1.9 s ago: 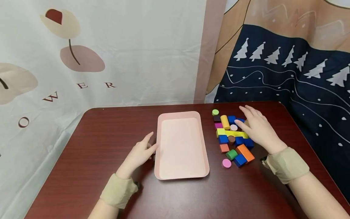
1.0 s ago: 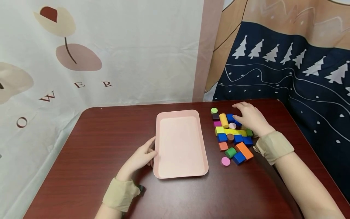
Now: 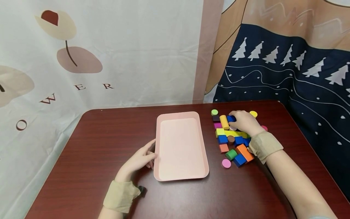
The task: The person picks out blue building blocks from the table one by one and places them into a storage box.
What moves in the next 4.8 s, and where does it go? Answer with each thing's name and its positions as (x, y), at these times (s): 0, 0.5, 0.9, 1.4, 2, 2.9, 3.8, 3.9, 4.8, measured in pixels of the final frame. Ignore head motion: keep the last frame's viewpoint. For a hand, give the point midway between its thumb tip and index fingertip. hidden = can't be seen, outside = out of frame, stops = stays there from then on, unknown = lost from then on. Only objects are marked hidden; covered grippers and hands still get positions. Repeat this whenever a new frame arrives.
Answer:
blue wooden cube: (231, 119) (232, 119) (232, 116) (227, 114) (213, 112) (183, 114) (170, 122) (169, 124) (170, 128)
right hand: (225, 119) (225, 119) (226, 116) (221, 113) (207, 111) (176, 116) (162, 124) (162, 125) (164, 130)

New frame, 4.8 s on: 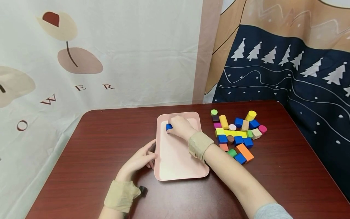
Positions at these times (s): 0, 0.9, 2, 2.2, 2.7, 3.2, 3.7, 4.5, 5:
right hand: (164, 130) (163, 130) (171, 119) (178, 116) (196, 114) (206, 121) (213, 126) (215, 137) (215, 139)

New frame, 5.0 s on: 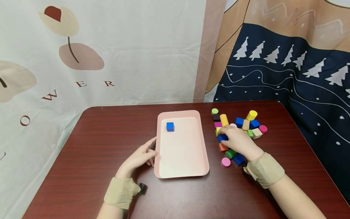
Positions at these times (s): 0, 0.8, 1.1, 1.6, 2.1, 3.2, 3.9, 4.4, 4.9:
blue wooden cube: (223, 137) (222, 138) (222, 138) (221, 137) (218, 132) (198, 121) (186, 120) (182, 122) (182, 124)
right hand: (215, 138) (215, 139) (215, 138) (214, 136) (211, 131) (190, 121) (178, 121) (174, 122) (174, 124)

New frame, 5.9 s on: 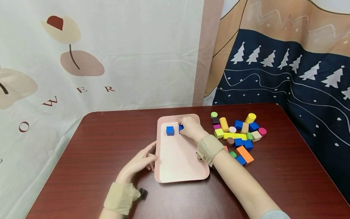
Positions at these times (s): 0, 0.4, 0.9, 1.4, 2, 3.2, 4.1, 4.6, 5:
right hand: (174, 128) (174, 128) (173, 128) (175, 124) (186, 118) (221, 115) (229, 122) (229, 124) (230, 124)

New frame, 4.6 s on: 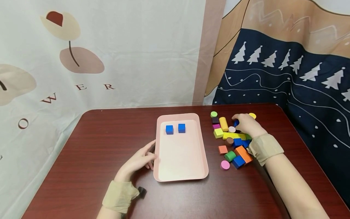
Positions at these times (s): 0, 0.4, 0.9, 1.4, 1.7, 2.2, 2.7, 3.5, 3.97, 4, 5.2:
blue wooden cube: (237, 123) (237, 123) (236, 122) (234, 120) (231, 118) (223, 116) (212, 117) (188, 123) (176, 131) (175, 132) (167, 143)
right hand: (229, 124) (230, 124) (230, 123) (228, 118) (225, 117) (216, 115) (204, 116) (180, 123) (168, 133) (168, 133) (160, 143)

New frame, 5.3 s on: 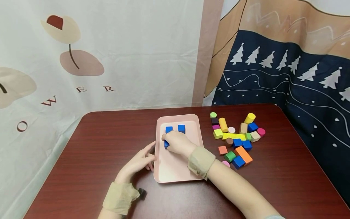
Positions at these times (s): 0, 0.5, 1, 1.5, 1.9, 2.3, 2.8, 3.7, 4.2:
right hand: (160, 145) (161, 146) (160, 146) (160, 145) (161, 142) (163, 139) (170, 134) (202, 121) (224, 114)

